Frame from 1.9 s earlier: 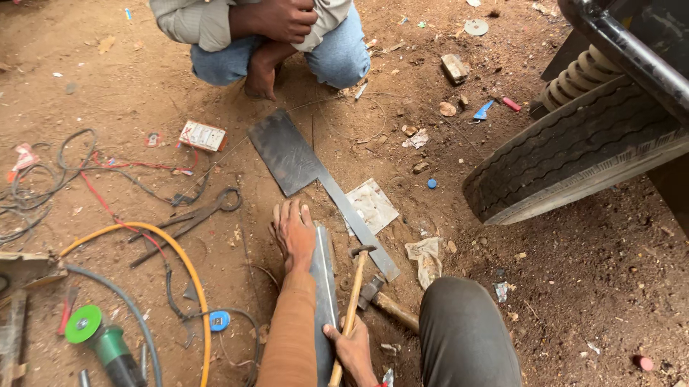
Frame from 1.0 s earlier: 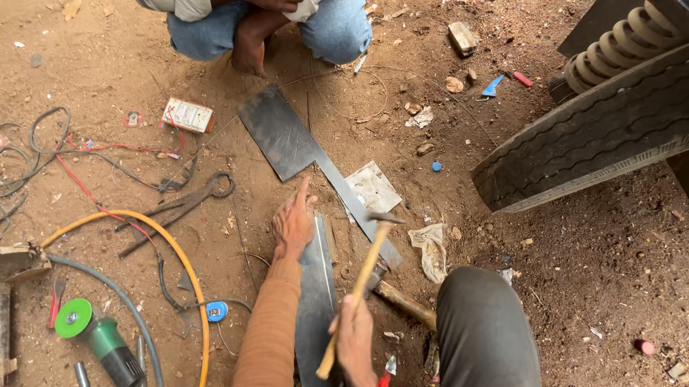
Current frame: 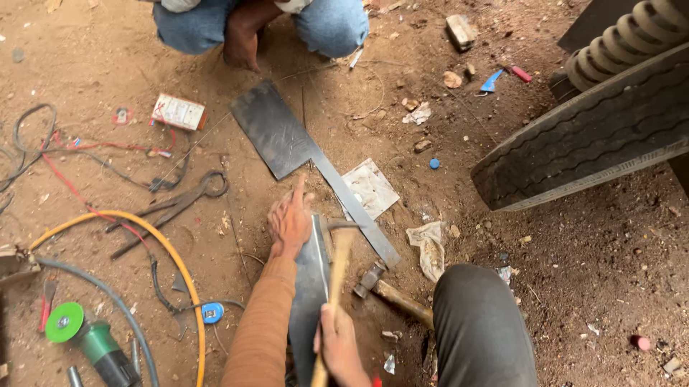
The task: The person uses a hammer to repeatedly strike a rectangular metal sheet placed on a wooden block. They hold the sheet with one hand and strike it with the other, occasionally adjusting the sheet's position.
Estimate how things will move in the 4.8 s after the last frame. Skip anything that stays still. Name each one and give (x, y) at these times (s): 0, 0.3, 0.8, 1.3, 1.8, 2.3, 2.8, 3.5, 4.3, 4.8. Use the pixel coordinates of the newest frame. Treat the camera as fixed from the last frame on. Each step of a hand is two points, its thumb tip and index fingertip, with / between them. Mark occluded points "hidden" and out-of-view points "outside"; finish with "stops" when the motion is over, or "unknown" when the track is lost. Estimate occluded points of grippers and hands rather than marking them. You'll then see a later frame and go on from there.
bent rectangular metal sheet: (308, 298) (310, 300) (308, 300) (309, 291) (311, 290) (314, 300) (312, 299) (311, 296) (309, 285) (305, 280)
small hammer with light wooden handle: (334, 296) (418, 289) (358, 308) (336, 308) (350, 303) (419, 289) (372, 285) (399, 278) (366, 292) (365, 290)
left hand: (310, 194)/(301, 172) (311, 195)/(301, 171) (310, 194)/(301, 173) (306, 185)/(298, 170) (306, 185)/(298, 167) (311, 196)/(297, 172) (308, 193)/(292, 171) (308, 188)/(294, 164) (301, 171)/(287, 149) (300, 169)/(300, 172)
right hand: (353, 297)/(342, 312) (386, 298)/(364, 308) (352, 300)/(341, 321) (334, 311)/(328, 329) (343, 301)/(333, 317) (390, 296)/(371, 302) (369, 286)/(355, 299) (381, 290)/(366, 299) (359, 293)/(342, 311) (346, 298)/(340, 322)

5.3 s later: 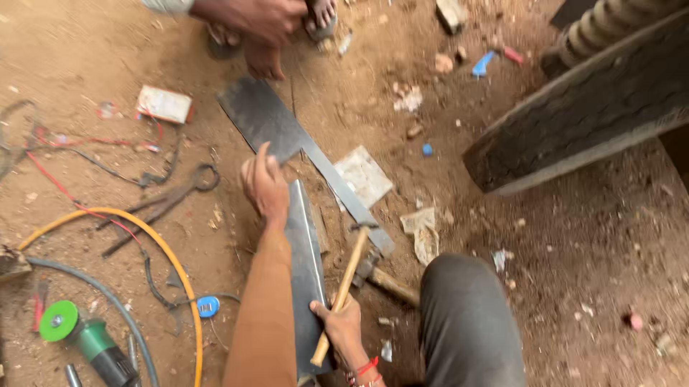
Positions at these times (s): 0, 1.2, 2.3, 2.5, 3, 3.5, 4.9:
bent rectangular metal sheet: (304, 269) (291, 268) (292, 262) (290, 263) (285, 254) (287, 246) (290, 266)
small hammer with light wooden handle: (342, 292) (346, 295) (431, 286) (351, 305) (360, 298) (371, 289) (350, 294)
left hand: (270, 159)/(265, 145) (287, 263)/(286, 264) (287, 261)/(287, 261) (286, 257)/(286, 260) (282, 253)/(274, 258) (283, 246)/(269, 252) (287, 272)/(290, 279)
right hand: (311, 306)/(327, 307) (344, 285)/(334, 301) (405, 295)/(387, 303) (349, 295)/(342, 315) (354, 298)/(344, 315) (359, 297)/(348, 312) (349, 308)/(333, 322)

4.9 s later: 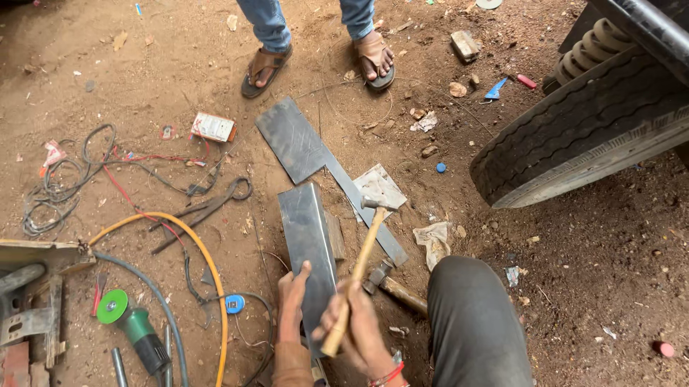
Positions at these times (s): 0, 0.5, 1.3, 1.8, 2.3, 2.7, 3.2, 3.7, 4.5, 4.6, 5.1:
bent rectangular metal sheet: (310, 261) (309, 264) (306, 258) (308, 248) (309, 245) (310, 244) (308, 242) (304, 236) (311, 268) (311, 270) (310, 276)
small hammer with light wooden handle: (357, 275) (341, 296) (344, 288) (344, 292) (329, 294) (339, 295) (367, 274) (381, 278) (348, 295) (333, 305) (353, 298)
left hand: (306, 265)/(309, 274) (301, 265)/(304, 272) (299, 259)/(301, 267) (301, 245)/(294, 258) (300, 236)/(286, 242) (305, 212)/(300, 190) (304, 206)/(299, 184) (303, 197)/(298, 175) (310, 236)/(304, 210) stops
right hand: (356, 288)/(341, 298) (340, 299)/(328, 314) (338, 296)/(329, 308) (341, 299)/(327, 315) (327, 302)/(315, 320) (338, 309)/(326, 323) (357, 289)/(343, 302) (375, 287)/(359, 301) (341, 305)/(330, 321) (334, 309)/(324, 326) (345, 310)/(334, 323)

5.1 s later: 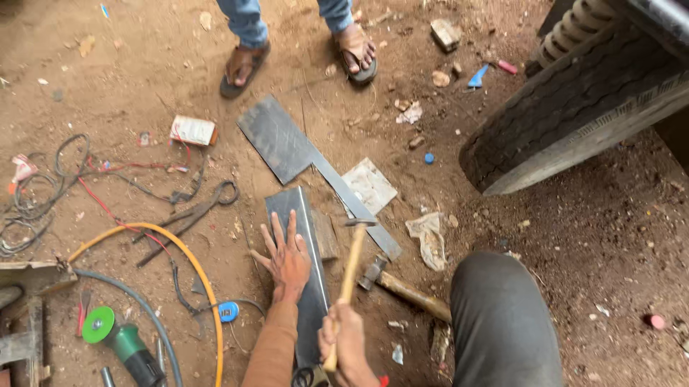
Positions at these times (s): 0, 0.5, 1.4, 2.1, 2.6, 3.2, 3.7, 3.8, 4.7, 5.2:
bent rectangular metal sheet: (300, 271) (302, 275) (294, 245) (282, 215) (283, 211) (283, 203) (282, 197) (285, 196) (286, 214) (296, 248)
small hammer with light wooden handle: (347, 290) (367, 268) (371, 256) (368, 248) (336, 265) (367, 260) (323, 288) (347, 277) (357, 281) (359, 290)
left hand: (298, 235)/(291, 208) (302, 245)/(295, 218) (289, 208)/(288, 184) (291, 203)/(282, 181) (292, 200)/(283, 176) (292, 193)/(285, 169) (291, 187)/(285, 164) (292, 184)/(285, 161) (296, 205)/(282, 179) (300, 207)/(287, 183)
right hand: (339, 303)/(329, 317) (351, 287)/(337, 301) (352, 278)/(353, 296) (358, 270)/(352, 273) (336, 275)/(328, 286) (352, 277)/(338, 288) (343, 288)/(332, 298) (341, 287)/(329, 299) (355, 288)/(343, 301) (356, 296)/(344, 309)

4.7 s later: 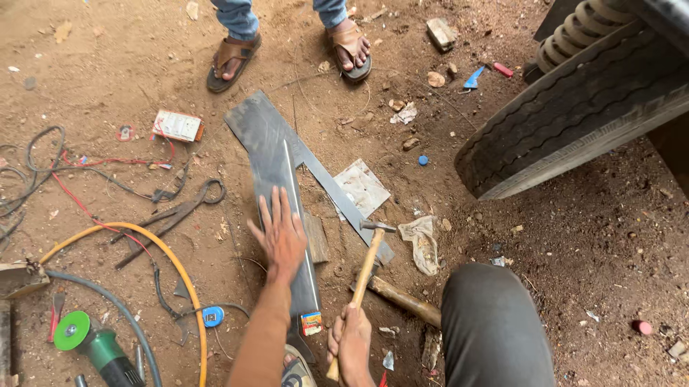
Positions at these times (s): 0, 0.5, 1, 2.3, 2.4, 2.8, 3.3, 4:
bent rectangular metal sheet: (284, 225) (294, 260) (293, 259) (295, 233) (294, 233) (292, 245) (289, 240) (278, 280)
small hammer with light wooden handle: (357, 297) (358, 306) (333, 287) (369, 288) (331, 293) (361, 298) (343, 299) (343, 299)
left hand: (295, 215)/(281, 188) (299, 217)/(286, 192) (303, 223)/(291, 195) (297, 190)/(291, 167) (298, 190)/(293, 166) (279, 195)/(260, 179) (279, 255)/(286, 271) (261, 291)/(272, 286)
right hand: (355, 304)/(342, 317) (356, 312)/(344, 326) (330, 297)/(319, 310) (343, 294)/(334, 303) (339, 294)/(330, 303) (352, 296)/(346, 305) (358, 281)/(363, 265) (332, 279)/(339, 256)

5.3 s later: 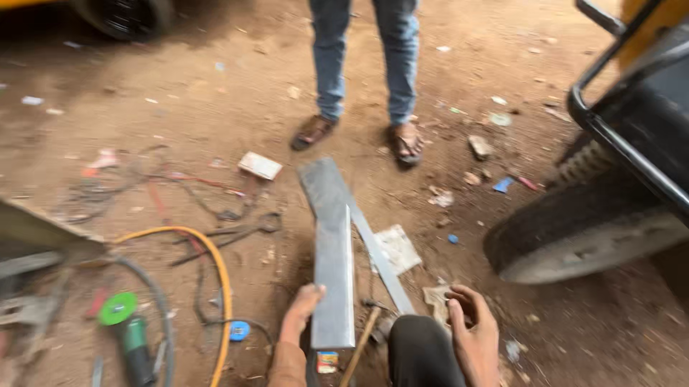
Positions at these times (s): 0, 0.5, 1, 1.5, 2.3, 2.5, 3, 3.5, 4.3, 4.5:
bent rectangular metal sheet: (333, 277) (337, 244) (344, 227) (349, 226) (353, 223) (352, 222) (352, 223) (348, 219) (351, 221) (347, 226)
small hammer with light wooden handle: (361, 346) (361, 346) (374, 343) (403, 330) (384, 332) (435, 336) (441, 349) (427, 347) (379, 343) (371, 344)
left hand: (326, 280)/(331, 284) (337, 256)/(323, 234) (352, 236)/(352, 217) (354, 236)/(354, 215) (360, 235)/(360, 214) (358, 237)/(359, 215) (358, 235)/(361, 214) (357, 232)/(358, 213) (355, 237)/(354, 215) (353, 241)/(352, 221)
right hand: (451, 295)/(452, 280) (361, 348)/(374, 336) (356, 360)/(360, 345) (397, 344)/(406, 332) (389, 335)/(386, 326) (416, 345)/(420, 335) (423, 353)/(440, 345) (405, 358)/(427, 346) (363, 355)/(382, 340) (368, 353)/(386, 337)

